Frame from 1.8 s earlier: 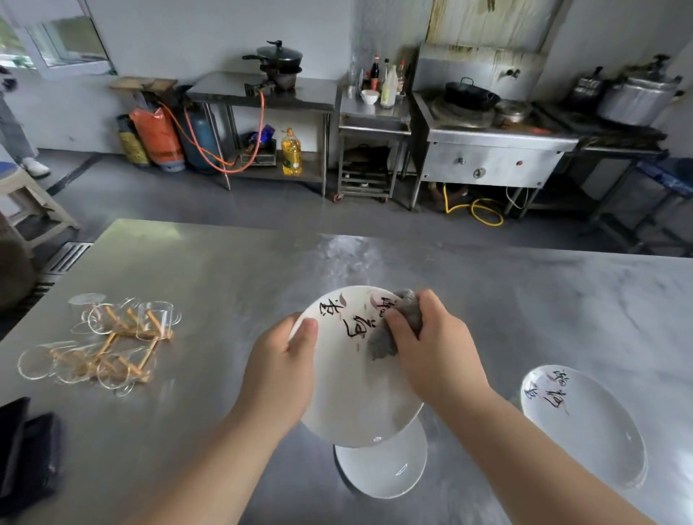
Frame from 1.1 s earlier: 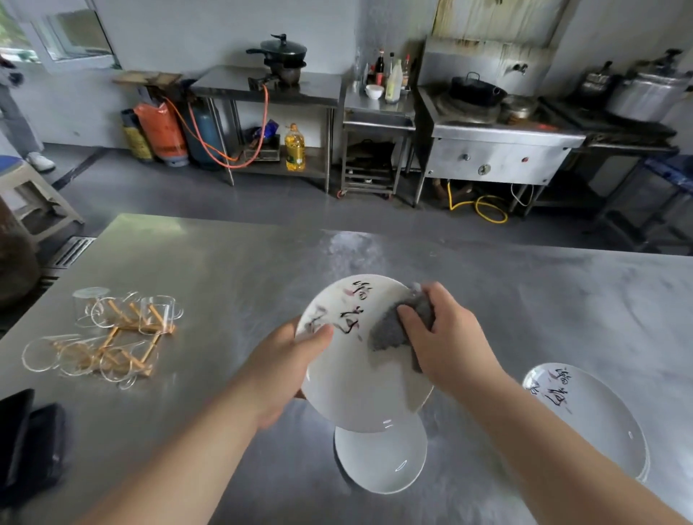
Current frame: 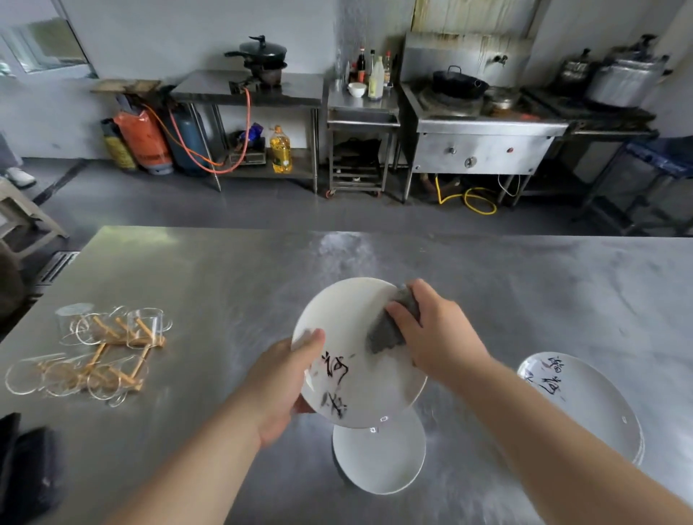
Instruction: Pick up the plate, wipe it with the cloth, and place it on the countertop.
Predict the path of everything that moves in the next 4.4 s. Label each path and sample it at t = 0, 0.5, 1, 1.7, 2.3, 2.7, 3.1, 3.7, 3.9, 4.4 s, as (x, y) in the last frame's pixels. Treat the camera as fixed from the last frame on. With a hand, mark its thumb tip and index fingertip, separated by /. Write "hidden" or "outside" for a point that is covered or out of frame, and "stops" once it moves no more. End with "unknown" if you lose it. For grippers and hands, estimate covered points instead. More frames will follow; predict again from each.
white plate with calligraphy: (358, 352) (347, 358) (350, 331) (358, 345) (364, 338) (388, 340) (381, 355) (405, 407) (370, 364) (366, 337)
gray cloth: (390, 323) (381, 339) (388, 333) (394, 307) (420, 331) (424, 333) (431, 348) (414, 375) (411, 346) (423, 323)
left hand: (323, 329)/(337, 341) (296, 329)/(309, 352) (303, 326)/(321, 332) (305, 318)/(317, 351) (317, 329)/(359, 345) (359, 329)/(381, 318) (373, 339)/(391, 326) (379, 360)/(395, 345) (342, 346)/(365, 328) (349, 347)/(365, 320)
right hand: (390, 303)/(408, 311) (387, 318)/(399, 331) (398, 315)/(407, 331) (397, 302)/(410, 300) (429, 322)/(420, 315) (382, 360)/(372, 309) (395, 386)/(394, 319) (384, 302)/(369, 302) (408, 315)/(402, 284) (414, 306)/(422, 280)

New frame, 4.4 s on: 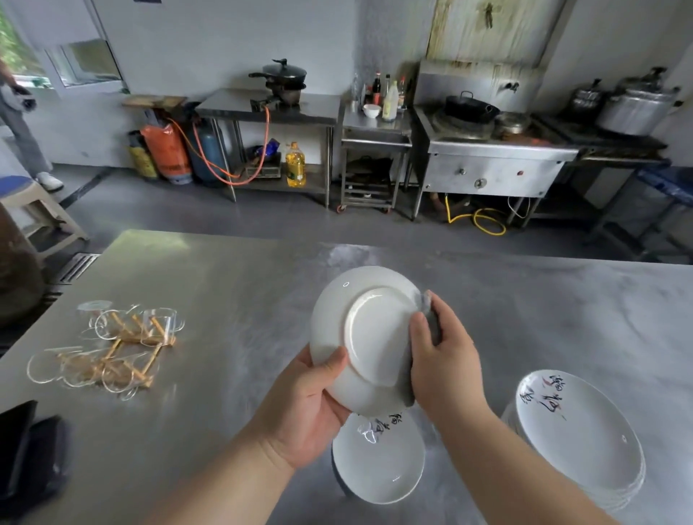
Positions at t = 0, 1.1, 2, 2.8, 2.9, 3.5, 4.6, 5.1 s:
white plate with calligraphy: (369, 340) (396, 332) (382, 321) (460, 283) (481, 291) (615, 387) (597, 429) (586, 426)
gray cloth: (424, 330) (436, 301) (436, 312) (503, 297) (513, 299) outside (628, 409) (450, 406)
left hand: (353, 346)/(369, 323) (386, 331)/(407, 323) (384, 334)/(402, 320) (439, 284)/(468, 294) (464, 294)/(493, 300) (580, 354)/(547, 363) (545, 392)/(518, 372) (362, 429)/(349, 419)
right hand: (416, 313)/(425, 289) (425, 286)/(425, 269) (421, 300)/(432, 278) (487, 324)/(483, 282) (515, 320)/(494, 281) (642, 375)/(663, 412) (625, 414)/(617, 401) (456, 409)/(450, 395)

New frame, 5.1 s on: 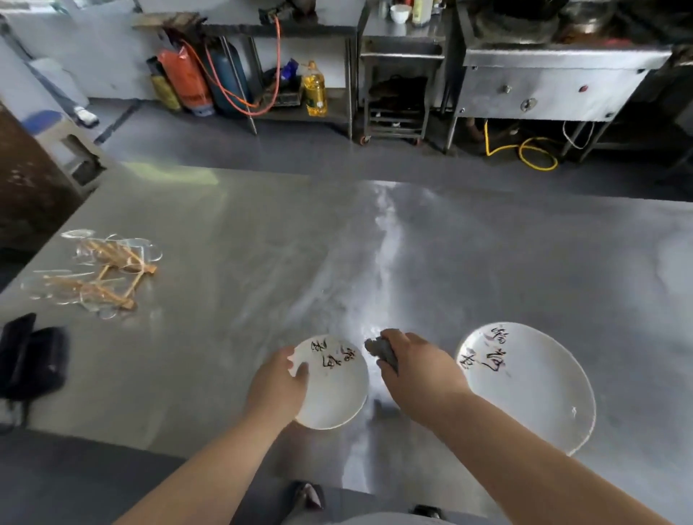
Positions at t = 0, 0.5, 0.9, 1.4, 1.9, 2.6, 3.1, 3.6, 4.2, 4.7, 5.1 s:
white plate with calligraphy: (327, 382) (324, 379) (293, 296) (229, 263) (205, 266) (223, 244) (218, 248) (221, 251) (235, 285) (229, 309) (267, 304)
gray cloth: (380, 351) (367, 381) (360, 308) (275, 234) (230, 204) (229, 267) (235, 278) (278, 242) (313, 256) (298, 278) (333, 276)
left hand: (302, 363)/(295, 353) (286, 384)/(288, 375) (255, 311)/(265, 285) (208, 291)/(229, 250) (186, 284)/(209, 246) (193, 279)/(215, 239) (201, 282)/(214, 238) (205, 282)/(219, 244) (181, 253)/(213, 231) (199, 251)/(237, 238) (220, 292)/(244, 267)
right hand: (384, 354)/(385, 340) (359, 379)/(368, 370) (350, 301)/(368, 286) (216, 299)/(256, 233) (172, 279)/(214, 209) (165, 356)/(208, 278) (169, 350)/(229, 277) (226, 286)/(283, 236) (299, 244)/(310, 238) (290, 253)/(304, 260) (334, 243)/(340, 253)

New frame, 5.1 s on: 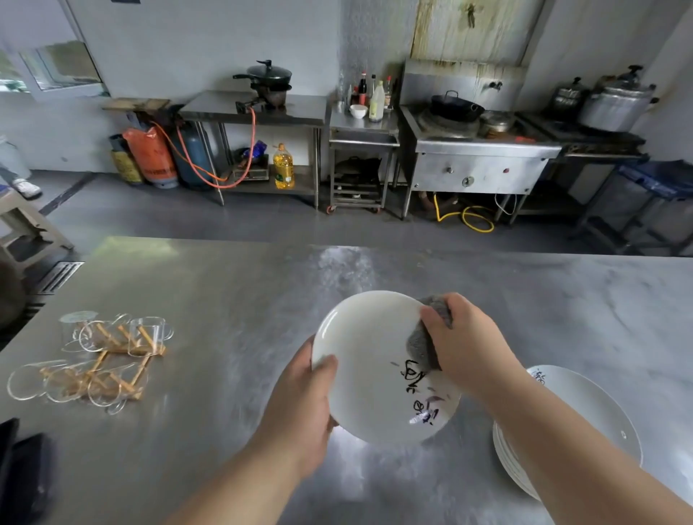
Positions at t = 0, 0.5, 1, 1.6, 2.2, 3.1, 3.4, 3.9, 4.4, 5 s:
white plate with calligraphy: (386, 367) (371, 388) (382, 360) (354, 385) (375, 373) (353, 353) (380, 364) (381, 350) (394, 381) (361, 325)
gray cloth: (427, 336) (398, 330) (420, 324) (395, 358) (413, 340) (408, 349) (406, 317) (423, 296) (373, 301) (411, 327)
left hand: (338, 361)/(351, 334) (328, 338)/(346, 327) (322, 350)/(339, 342) (315, 325)/(325, 331) (318, 326)/(334, 340) (314, 324)/(346, 326) (347, 322)/(386, 318) (358, 313)/(391, 301) (359, 321)/(395, 309) (321, 300)/(359, 283)
right hand: (424, 306)/(430, 315) (383, 318)/(401, 316) (414, 299)/(427, 317) (384, 338)/(409, 348) (408, 321)/(416, 329) (434, 337)/(401, 327) (369, 378)/(363, 313) (378, 371)/(374, 289) (382, 290)/(361, 274) (418, 299)/(409, 271)

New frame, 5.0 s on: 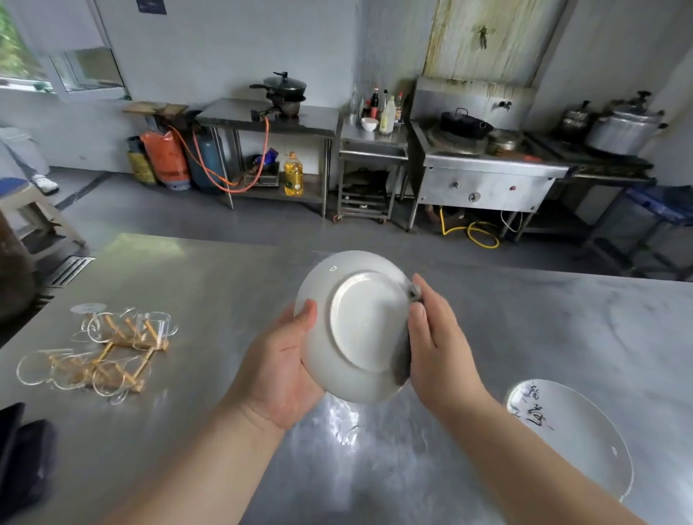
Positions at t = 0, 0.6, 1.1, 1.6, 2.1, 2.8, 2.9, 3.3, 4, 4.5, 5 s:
white plate with calligraphy: (358, 326) (356, 348) (371, 323) (369, 316) (401, 335) (406, 287) (399, 289) (355, 336) (406, 413) (571, 369) (584, 420)
gray cloth: (407, 330) (393, 336) (414, 327) (408, 326) (449, 326) (458, 274) (442, 302) (408, 373) (425, 467) stops
left hand: (322, 299)/(359, 285) (339, 315)/(367, 316) (350, 308)/(375, 301) (350, 303)/(378, 303) (366, 293)/(401, 307) (384, 285)/(394, 274) (381, 293)/(393, 289) (330, 327)/(345, 324) (374, 403)/(386, 398) (538, 364)/(532, 360) (548, 369)/(529, 359)
right hand: (414, 304)/(408, 277) (390, 337)/(398, 295) (413, 328)/(426, 289) (402, 330)/(425, 286) (436, 315)/(441, 285) (455, 285)/(466, 265) (412, 323)/(427, 288) (412, 393)/(403, 354) (461, 410)/(469, 437) (636, 378)/(620, 393) (630, 421)/(617, 402)

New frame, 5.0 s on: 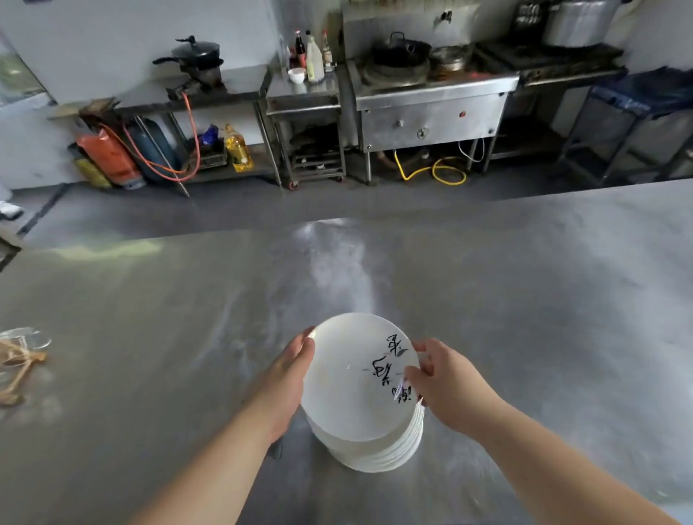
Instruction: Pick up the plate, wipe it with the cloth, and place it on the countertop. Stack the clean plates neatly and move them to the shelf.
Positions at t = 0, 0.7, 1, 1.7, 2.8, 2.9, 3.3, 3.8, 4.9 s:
white plate with calligraphy: (360, 377) (361, 396) (361, 396) (367, 396) (366, 403) (366, 403) (366, 400) (364, 394) (368, 401)
stack of white plates: (370, 452) (370, 452) (370, 452) (352, 454) (359, 462) (359, 464) (357, 465) (357, 461) (361, 467)
left hand: (311, 332)/(318, 322) (313, 395)/(315, 359) (324, 407)/(323, 392) (325, 412)/(336, 399) (334, 428)/(334, 401) (332, 430)/(333, 399) (333, 426)/(334, 394) (332, 423)/(328, 391) (335, 430)/(323, 389)
right hand: (413, 370)/(407, 351) (412, 390)/(408, 370) (417, 404)/(414, 379) (414, 413)/(395, 407) (414, 417)/(397, 416) (411, 417)/(396, 411) (418, 413)/(396, 407) (421, 413)/(398, 404) (427, 422)/(408, 401)

